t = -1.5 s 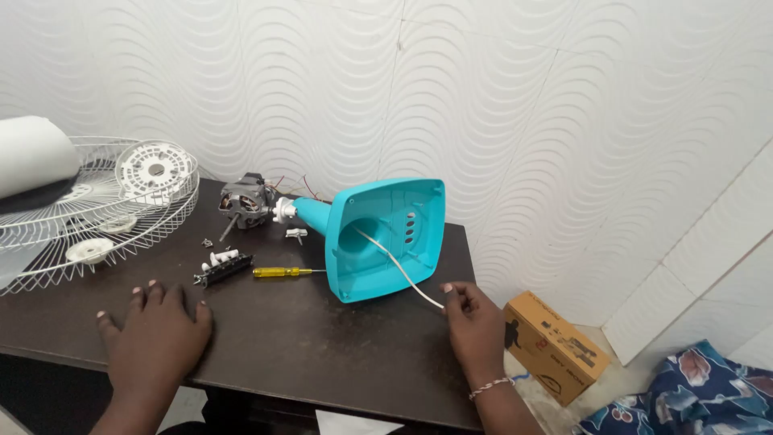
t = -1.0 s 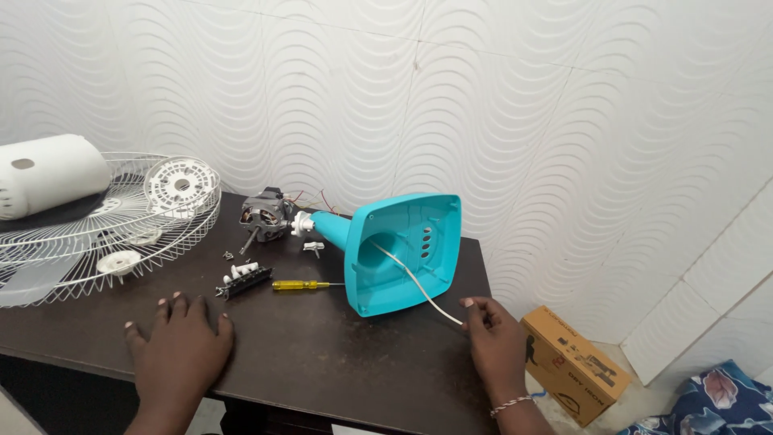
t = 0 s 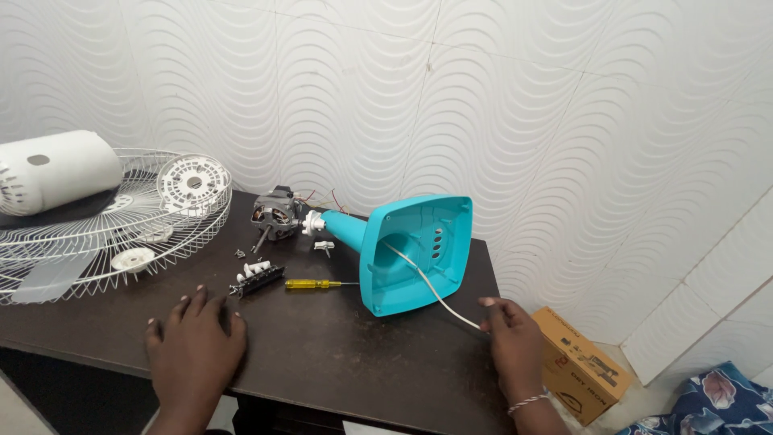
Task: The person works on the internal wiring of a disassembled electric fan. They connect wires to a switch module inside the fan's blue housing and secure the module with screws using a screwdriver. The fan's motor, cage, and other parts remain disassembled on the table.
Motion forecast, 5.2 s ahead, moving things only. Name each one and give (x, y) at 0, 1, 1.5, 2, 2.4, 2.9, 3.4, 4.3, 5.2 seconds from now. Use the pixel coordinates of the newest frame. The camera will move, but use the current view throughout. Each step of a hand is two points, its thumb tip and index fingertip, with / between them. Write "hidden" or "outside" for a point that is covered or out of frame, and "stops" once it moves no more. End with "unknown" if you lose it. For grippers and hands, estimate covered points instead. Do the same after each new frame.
black switch module with white buttons: (258, 279) (258, 279) (258, 279) (258, 279) (258, 279) (257, 277) (241, 265) (457, 248) (464, 242)
white cylindrical capacitor with wires: hidden hidden hidden (572, 375) (463, 337) (459, 261) (451, 272) (462, 284) (462, 281)
left hand: (236, 320)/(218, 301) (233, 321)/(219, 302) (233, 320)/(216, 303) (230, 318)/(217, 302) (330, 338)/(332, 311) (248, 291)/(235, 269) (232, 277)/(223, 265) (440, 259)/(429, 242) (447, 250)/(441, 242)
right hand: (490, 304)/(483, 303) (543, 409)/(545, 420) (537, 397)/(540, 402) (589, 372)/(569, 345) (482, 330)/(454, 305) (442, 251)/(442, 236) (437, 255)/(439, 238) (482, 251)/(484, 245) (479, 247)/(477, 242)

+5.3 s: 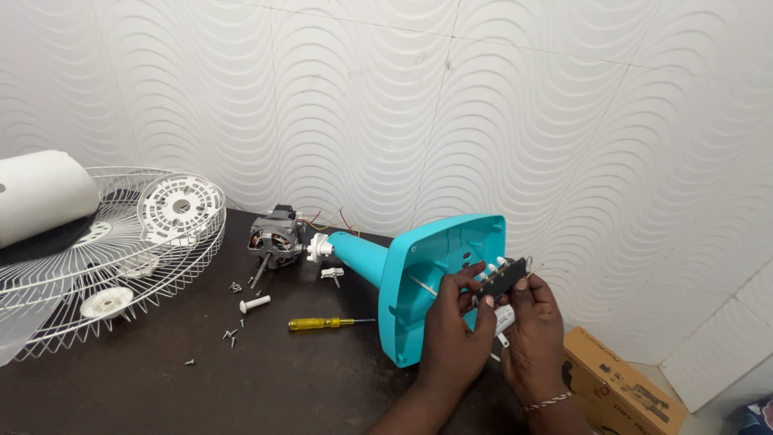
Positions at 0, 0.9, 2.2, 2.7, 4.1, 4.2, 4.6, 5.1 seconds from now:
black switch module with white buttons: (502, 279) (483, 301) (478, 296) (477, 296) (477, 283) stops
white cylindrical capacitor with wires: (502, 319) (497, 330) (493, 337) (490, 341) stops
left hand: (491, 298)/(479, 285) (481, 303)/(469, 276) (475, 293)/(470, 266) (472, 293)/(468, 266) (477, 293)/(471, 286) stops
right hand: (521, 281)/(513, 276) (510, 290)/(508, 288) (494, 290)/(493, 286) (493, 292)/(490, 291) stops

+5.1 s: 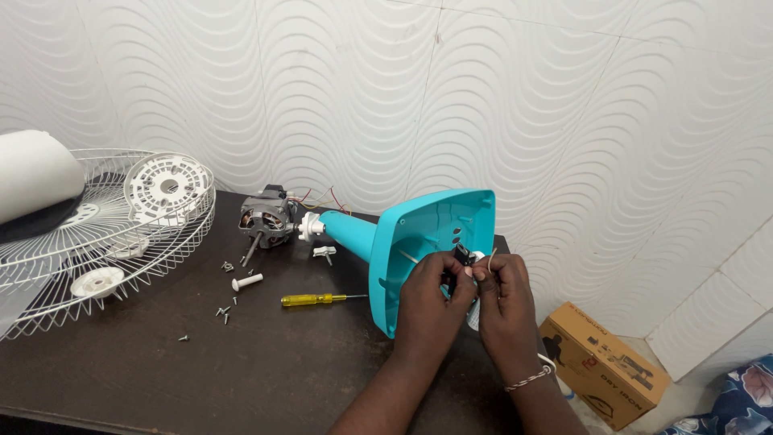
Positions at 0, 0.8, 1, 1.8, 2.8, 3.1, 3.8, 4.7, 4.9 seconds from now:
left hand: (471, 273)/(458, 269) (474, 276)/(453, 256) (475, 275)/(452, 255) (470, 275)/(458, 250) (469, 273)/(464, 257) (473, 275)/(470, 254) (466, 273)/(455, 265) (475, 274)/(457, 249) (468, 271)/(450, 246)

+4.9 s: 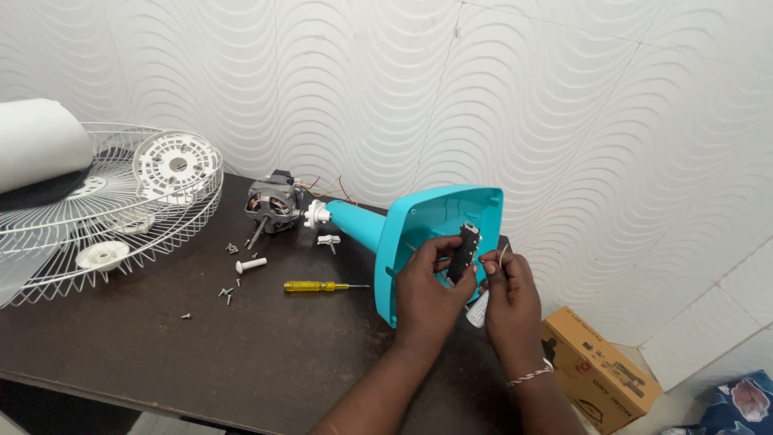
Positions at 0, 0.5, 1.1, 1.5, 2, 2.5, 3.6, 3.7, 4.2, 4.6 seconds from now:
left hand: (474, 269)/(458, 242) (481, 273)/(465, 243) (467, 265)/(471, 253) (478, 270)/(480, 251) (477, 269)/(471, 259) (475, 264)/(465, 259) (477, 268)/(469, 245) (478, 267)/(470, 244) (479, 269)/(470, 246) (479, 270)/(480, 251)

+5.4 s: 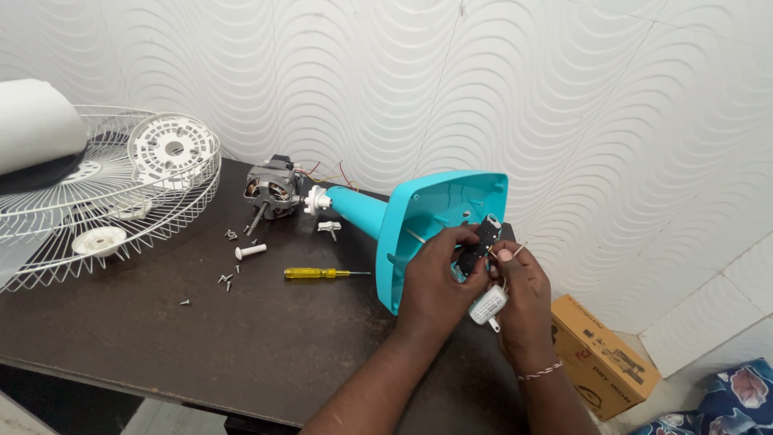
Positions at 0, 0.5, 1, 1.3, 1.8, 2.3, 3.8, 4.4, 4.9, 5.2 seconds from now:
left hand: (487, 261)/(472, 236) (489, 264)/(475, 238) (488, 264)/(473, 239) (485, 265)/(470, 237) (481, 260)/(464, 233) (482, 256)/(476, 241) (467, 247)/(465, 250) (478, 258)/(466, 241) stops
right hand: (504, 254)/(492, 247) (504, 257)/(495, 249) (499, 258)/(500, 249) (514, 259)/(507, 248) (502, 252)/(498, 251) (489, 254)/(483, 254) (479, 259)/(480, 253) (487, 255)/(487, 256) stops

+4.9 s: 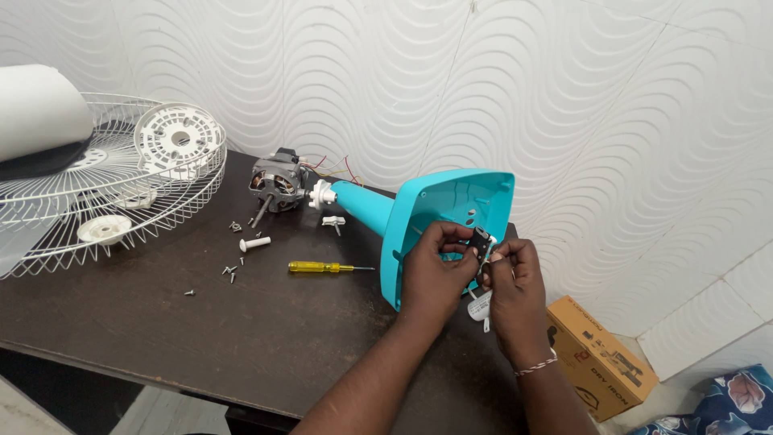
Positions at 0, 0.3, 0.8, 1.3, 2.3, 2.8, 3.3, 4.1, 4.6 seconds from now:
left hand: (477, 251)/(468, 235) (477, 251)/(468, 235) (480, 252)/(484, 240) (484, 254)/(477, 245) (475, 248)/(464, 242) (475, 251)/(464, 241) (464, 249)/(458, 234) stops
right hand: (493, 253)/(494, 256) (491, 256)/(494, 258) (493, 253)/(492, 256) (493, 253)/(494, 256) (484, 258)/(480, 255) (478, 254)/(479, 247) stops

